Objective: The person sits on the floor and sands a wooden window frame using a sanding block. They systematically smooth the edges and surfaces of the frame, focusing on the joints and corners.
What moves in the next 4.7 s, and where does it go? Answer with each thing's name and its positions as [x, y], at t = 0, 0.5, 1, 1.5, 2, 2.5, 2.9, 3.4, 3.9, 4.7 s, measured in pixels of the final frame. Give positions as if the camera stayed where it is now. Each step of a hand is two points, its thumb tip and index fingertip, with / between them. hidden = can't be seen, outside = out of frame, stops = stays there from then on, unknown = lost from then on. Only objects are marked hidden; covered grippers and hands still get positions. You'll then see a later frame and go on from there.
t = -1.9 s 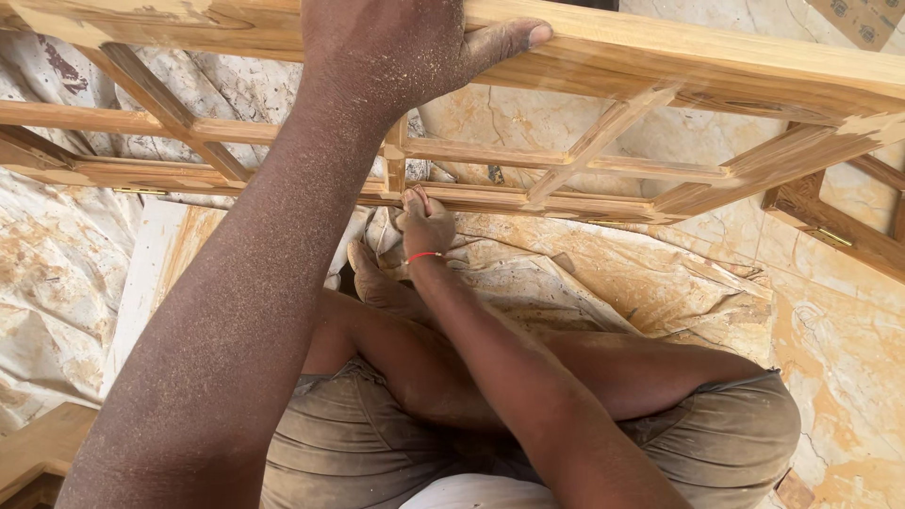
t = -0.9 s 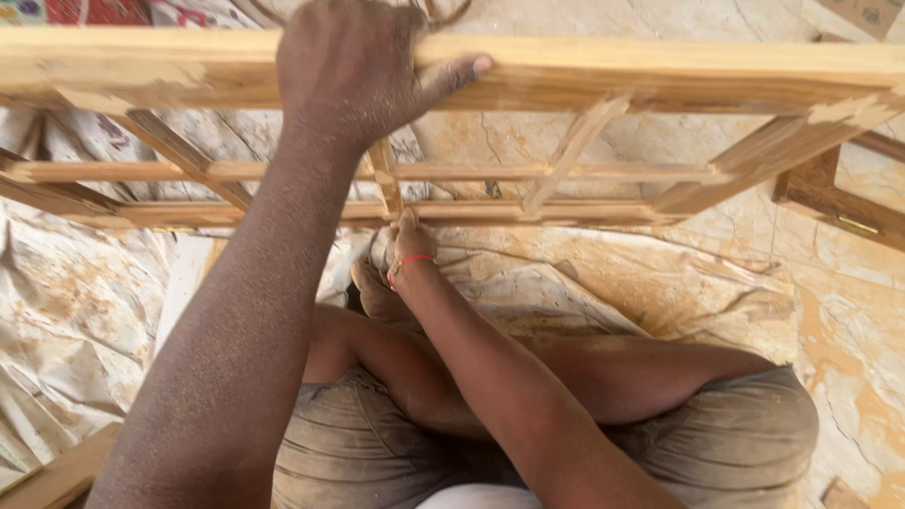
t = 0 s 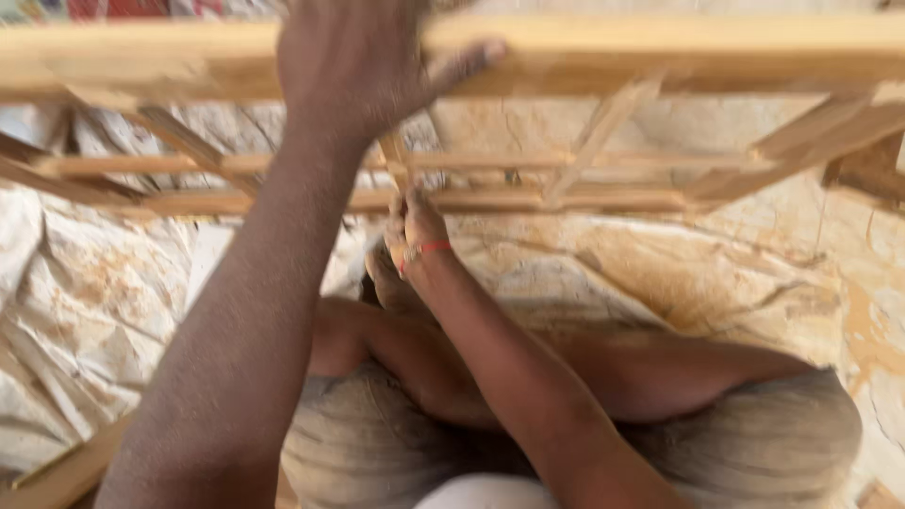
light wooden window frame: [397, 161] [390, 151] [397, 168] [399, 171] [397, 180] [401, 178] [399, 174] [398, 177] [389, 178] [392, 184]
small sandpaper piece: [406, 191] [398, 168] [403, 187] [399, 188] [393, 195] [427, 203] [404, 183] [472, 180] [519, 175] [397, 201]
left hand: [494, 57]/[405, 20] [499, 54]/[409, 16] [504, 57]/[407, 24] [500, 64]/[411, 19] [491, 76]/[395, 49] [489, 64]/[403, 24] [492, 72]/[406, 40] [492, 74]/[402, 46] [467, 75]/[378, 53] [473, 71]/[384, 36]
right hand: [416, 189]/[400, 204] [415, 178]/[400, 200] [411, 176]/[395, 193] [415, 180]/[400, 204] [405, 197]/[390, 213] [437, 209]/[423, 207] [425, 185]/[416, 186] [475, 180]/[462, 174] [527, 177]/[503, 169] [420, 192]/[406, 193]

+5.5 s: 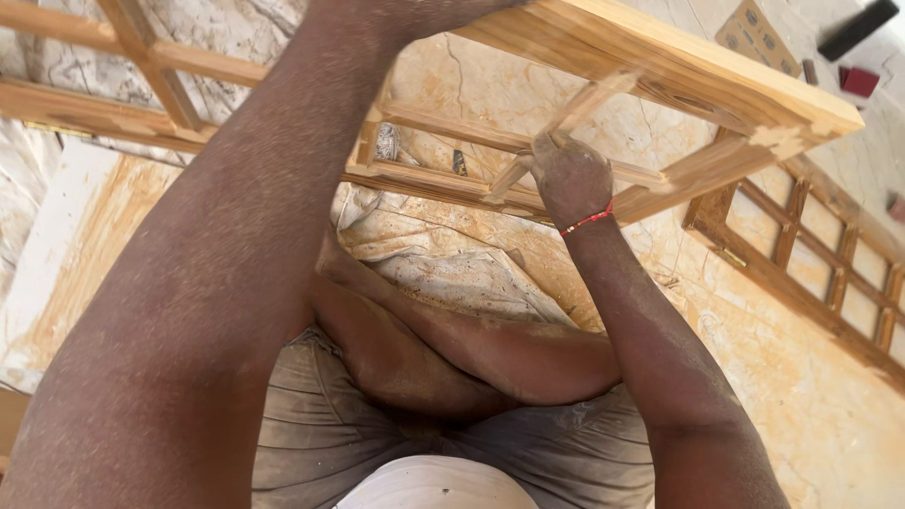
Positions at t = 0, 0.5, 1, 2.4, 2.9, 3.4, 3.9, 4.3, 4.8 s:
light wooden window frame: [403, 118] [373, 109] [388, 110] [382, 97] [420, 128] [430, 122] [436, 123] [437, 125] [433, 130]
small sandpaper piece: hidden hidden hidden hidden hidden [484, 81] [464, 83] [469, 72] [475, 59]
right hand: [520, 157]/[544, 144] [415, 136]/[446, 120] [453, 135]/[487, 127] [454, 129]/[466, 138] [423, 138]/[457, 147] [460, 84]/[491, 126] [471, 46]/[478, 88] [474, 47]/[476, 78] [480, 44]/[489, 92]

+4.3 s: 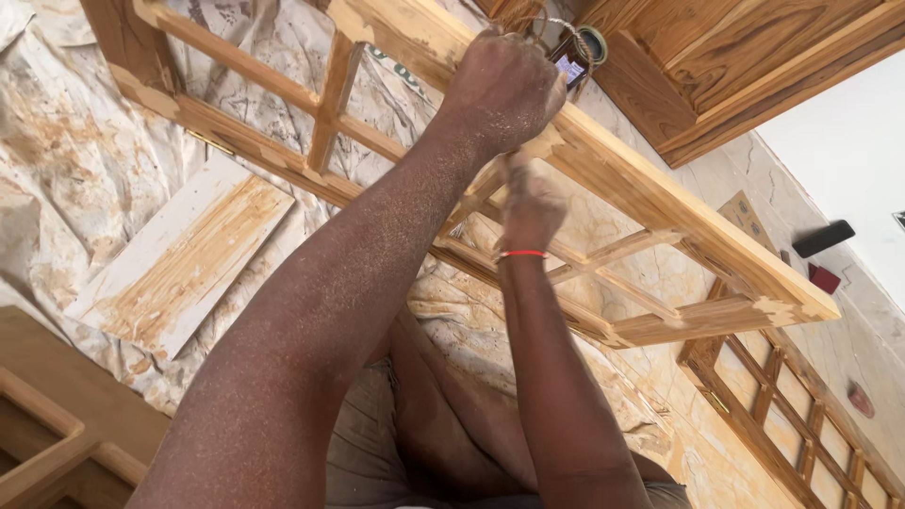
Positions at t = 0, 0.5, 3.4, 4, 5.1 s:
small sandpaper piece: [506, 165] [513, 156] [442, 253] hidden [503, 175]
left hand: [566, 76]/[516, 98] [558, 76]/[520, 91] [568, 64]/[565, 52] [573, 63]/[558, 53] [565, 70]/[522, 82]
right hand: [515, 148]/[508, 170] [521, 147]/[517, 184] [435, 233]/[446, 246] [467, 187]/[493, 211] [496, 159]/[509, 185]

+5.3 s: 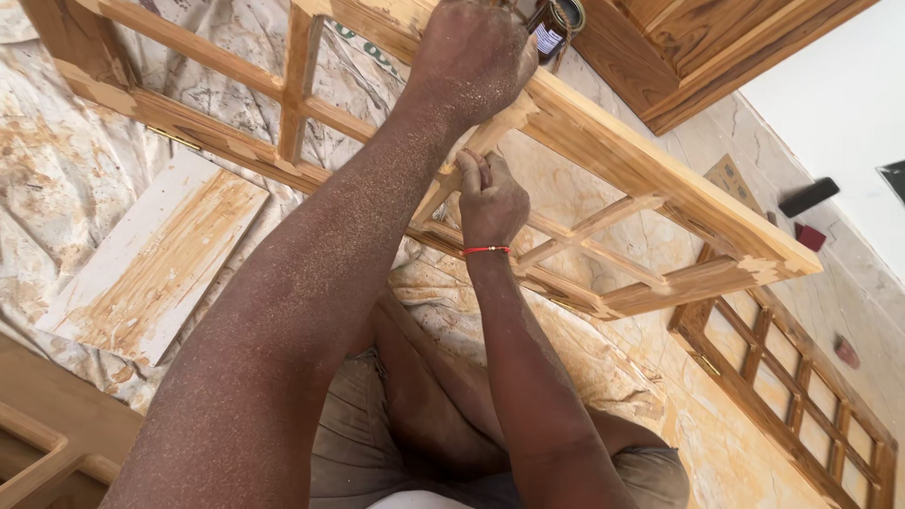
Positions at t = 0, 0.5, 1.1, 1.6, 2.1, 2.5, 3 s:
light wooden window frame: [448, 181] [457, 186] [448, 189] [448, 187] [485, 195] [494, 199] [491, 190]
small sandpaper piece: [479, 163] [507, 145] [485, 179] [470, 203] [579, 291] [638, 298] [662, 295]
left hand: [535, 46]/[491, 63] [536, 62]/[488, 81] [534, 57]/[488, 81] [540, 64]/[493, 87] [542, 71]/[505, 75] [518, 81]/[477, 94] [587, 133]/[527, 126]
right hand: [462, 160]/[474, 174] [478, 148]/[484, 182] [475, 145]/[473, 181] [458, 203]/[471, 230] [587, 293]/[576, 295] [645, 301]/[638, 298] [655, 287]/[657, 298]

